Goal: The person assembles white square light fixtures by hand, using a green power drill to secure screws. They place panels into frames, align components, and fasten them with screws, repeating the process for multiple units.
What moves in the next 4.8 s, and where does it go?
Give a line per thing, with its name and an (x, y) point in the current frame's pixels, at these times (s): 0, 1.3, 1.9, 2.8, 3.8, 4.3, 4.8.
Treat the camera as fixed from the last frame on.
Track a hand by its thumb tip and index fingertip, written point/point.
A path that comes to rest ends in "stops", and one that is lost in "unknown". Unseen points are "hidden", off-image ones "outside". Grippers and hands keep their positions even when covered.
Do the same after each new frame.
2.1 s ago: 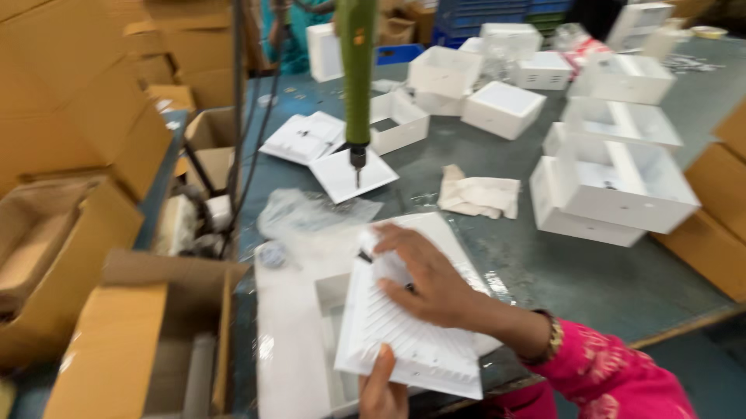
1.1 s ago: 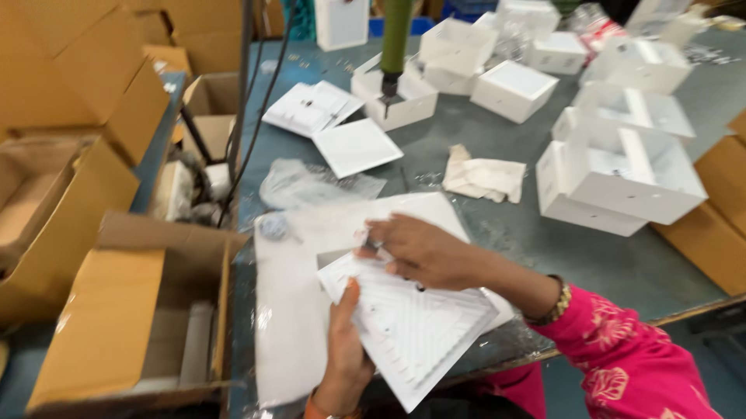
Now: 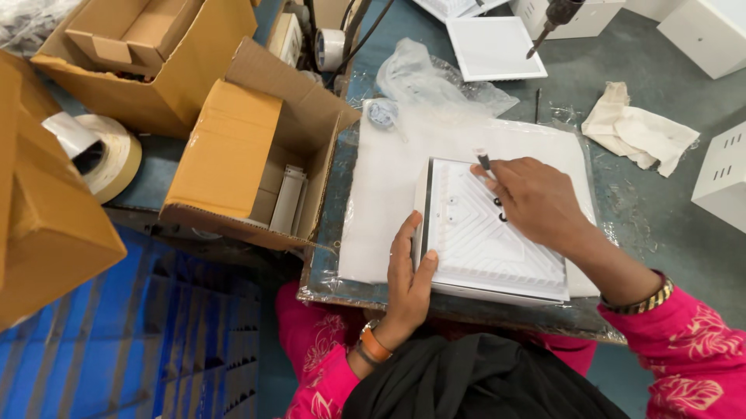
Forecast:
white square fixture housing: (490, 239) (502, 222) stops
left hand: (430, 252)/(415, 215) (415, 243)/(401, 198) (409, 227)/(398, 184) (331, 231)/(336, 197) (209, 244)/(224, 213) (301, 129)/(318, 109) (539, 56)/(536, 55)
right hand: (485, 180)/(480, 170) (473, 216)/(473, 178) (607, 162)/(601, 154) (563, 167)/(559, 160) (568, 184)/(564, 175) (560, 178)/(558, 170) (532, 144)/(538, 144)

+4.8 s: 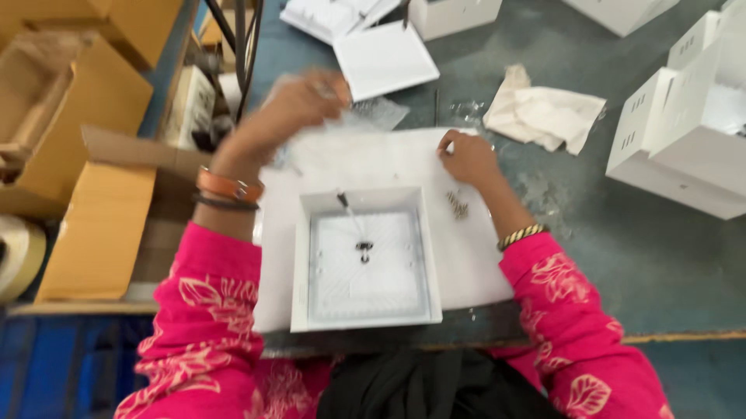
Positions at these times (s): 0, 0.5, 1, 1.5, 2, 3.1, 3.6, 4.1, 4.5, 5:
white square fixture housing: (455, 14) (455, 14) (455, 14) outside (553, 4) (559, 57) (562, 77) stops
left hand: (348, 100)/(359, 92) outside (453, 32)/outside outside outside (555, 19)/outside (642, 86)/(619, 63) (434, 12)/outside (434, 10)/(433, 18) outside
right hand: (438, 153)/(444, 150) (434, 125)/(432, 125) (432, 117)/(436, 108) (442, 116)/(441, 113) (437, 117)/(434, 120) (426, 126)/(426, 126) (433, 117)/(430, 118) (440, 120)/(438, 118) (447, 115)/(447, 118) (439, 116)/(434, 115)

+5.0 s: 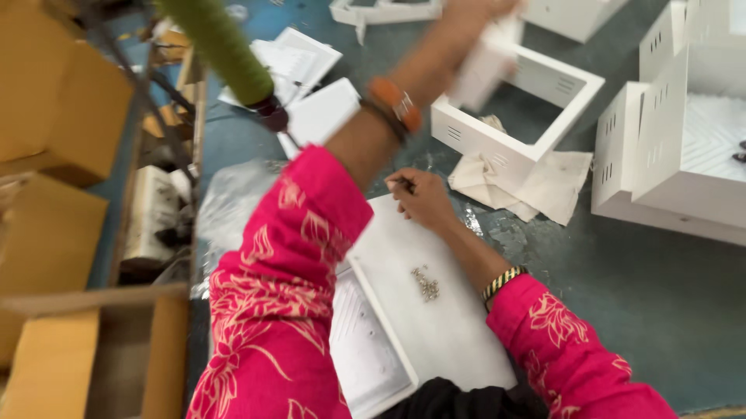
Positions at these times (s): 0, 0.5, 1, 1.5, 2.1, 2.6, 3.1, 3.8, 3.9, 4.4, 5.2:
white metal mounting bracket: (487, 61) (245, 334) (362, 346) (363, 320) (346, 318) (338, 331) (337, 333) (335, 339) stops
left hand: outside (261, 366)/(283, 335) (272, 353)/(286, 325) (317, 260)/(325, 271) (299, 261)/(306, 271) (300, 266)/(308, 274) (298, 271)/(300, 275) (304, 279)/(305, 279) stops
right hand: (393, 186)/(389, 183) (383, 288)/(369, 282) outside (394, 403)/(384, 386) (380, 387)/(385, 377) (368, 407)/(351, 378) (367, 403)/(353, 386) (365, 405)/(351, 397) (364, 406)/(352, 397) (364, 408)/(352, 397) (362, 414)/(353, 399)

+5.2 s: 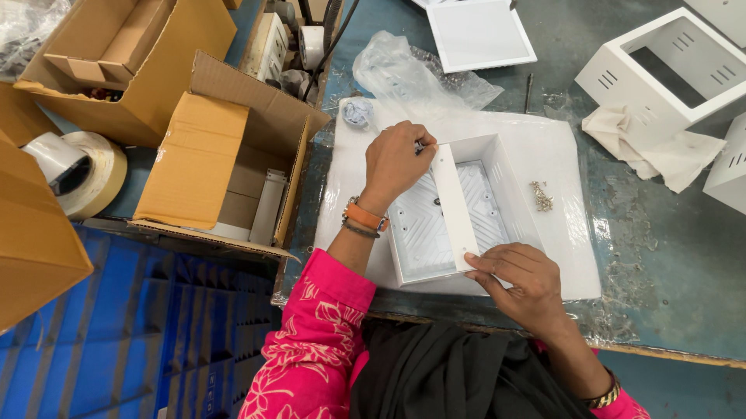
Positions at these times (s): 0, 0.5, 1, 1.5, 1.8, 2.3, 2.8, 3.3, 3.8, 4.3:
white ribbed LED panel with wire: (434, 221) (434, 221) (434, 221) (434, 221) (437, 218) (433, 214) (429, 213) (426, 208) (458, 203) (446, 199)
white square fixture housing: (455, 209) (455, 209) (455, 209) (455, 209) (457, 206) (453, 206) (441, 206) (437, 207) (443, 199) (446, 197)
white metal mounting bracket: (453, 206) (455, 207) (455, 206) (457, 205) (455, 203) (454, 199) (448, 197) (446, 198) (454, 194) (458, 188)
left hand: (433, 148)/(430, 149) (434, 148)/(430, 149) (434, 148)/(431, 148) (438, 145)/(431, 147) (437, 145)/(431, 147) (436, 143)/(424, 145) (432, 134)/(422, 134) (430, 136)/(422, 137) (443, 236)/(444, 206) (440, 280)/(453, 240)
right hand: (469, 273)/(470, 256) (469, 272)/(472, 260) (470, 273)/(471, 259) (471, 273)/(466, 249) (476, 256)/(469, 237) (473, 255)/(469, 239) (469, 252)/(463, 236) (466, 270)/(461, 251) (466, 270)/(462, 252) (472, 256)/(471, 220)

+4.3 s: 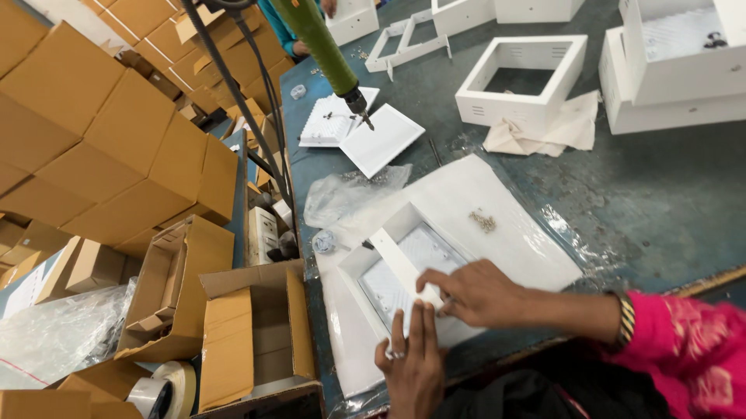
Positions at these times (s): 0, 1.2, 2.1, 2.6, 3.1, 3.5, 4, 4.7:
white ribbed LED panel with wire: (402, 279) (425, 272) hidden hidden hidden (405, 279) (409, 271) (409, 271)
white square fixture housing: (406, 277) (423, 289) (404, 249) (412, 254) (418, 261) (426, 278) (426, 266) (426, 266)
white metal mounting bracket: (402, 268) (400, 267) hidden hidden hidden (413, 261) (416, 260) (423, 267)
small metal screw: hidden hidden (486, 213) (450, 214) (420, 222) (418, 243) (425, 249) hidden
left hand: (443, 344)/(424, 307) (420, 350)/(394, 291) (403, 285)/(376, 231) (402, 292)/(384, 233) (412, 304)/(387, 243) (425, 328)/(422, 302) (450, 325)/(427, 300) (433, 288)/(438, 284)
right hand: (439, 312)/(421, 285) (493, 206)/(493, 203) (488, 215)/(489, 209) (456, 208)/(452, 205) (417, 208)/(415, 210) (421, 245)/(425, 249) (429, 254)/(430, 249) (430, 250)/(432, 243)

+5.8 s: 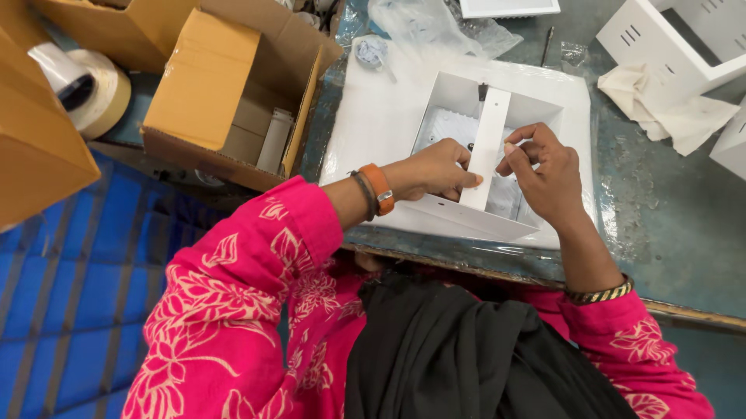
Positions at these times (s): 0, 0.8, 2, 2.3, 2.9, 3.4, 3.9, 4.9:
white metal mounting bracket: (486, 148) (485, 147) (490, 135) (497, 133) (492, 137) (483, 141) (476, 145) (480, 150)
small metal screw: (505, 143) (505, 145) (507, 149) (507, 150) (498, 174) (491, 194) (488, 186) (479, 213)
left hand: (482, 180)/(477, 183) (478, 176)/(462, 178) (467, 236)/(481, 180) (467, 238)/(487, 187) (462, 212)/(482, 191) (461, 228)/(474, 192) (456, 233)/(471, 200) (458, 224)/(473, 203)
right hand: (509, 146)/(511, 143) (510, 143)/(510, 140) (504, 152)/(505, 147) (506, 150)/(508, 146) (512, 188)/(515, 183) (496, 189)/(501, 187) (493, 186)/(496, 183) (479, 214)/(484, 208)

